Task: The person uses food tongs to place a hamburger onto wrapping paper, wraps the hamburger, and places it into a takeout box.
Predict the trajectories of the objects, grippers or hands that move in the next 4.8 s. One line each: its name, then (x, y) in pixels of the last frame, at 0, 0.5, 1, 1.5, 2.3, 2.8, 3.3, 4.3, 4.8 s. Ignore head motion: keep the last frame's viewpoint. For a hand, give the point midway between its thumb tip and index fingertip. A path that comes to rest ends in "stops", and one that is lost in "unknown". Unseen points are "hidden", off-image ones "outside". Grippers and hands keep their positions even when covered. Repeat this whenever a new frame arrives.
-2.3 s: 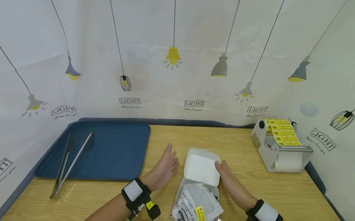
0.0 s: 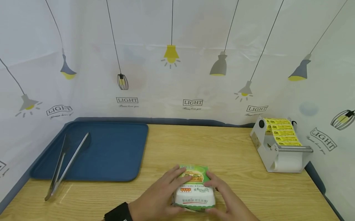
left hand: (188, 189) (188, 194) (185, 194) (184, 193) (189, 193) (185, 184) (183, 182) stops
right hand: (203, 191) (203, 196) (204, 197) (203, 198) (202, 194) (203, 185) (201, 185) (195, 180) (194, 179)

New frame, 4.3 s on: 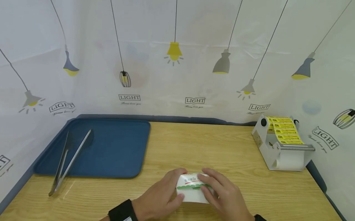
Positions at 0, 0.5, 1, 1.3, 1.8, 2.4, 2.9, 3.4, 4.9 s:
left hand: (186, 178) (186, 177) (187, 178) (187, 178) (194, 182) (194, 186) (194, 187) (194, 189) (185, 197)
right hand: (198, 178) (197, 177) (197, 179) (198, 178) (197, 175) (198, 172) (196, 172) (194, 174) (196, 195)

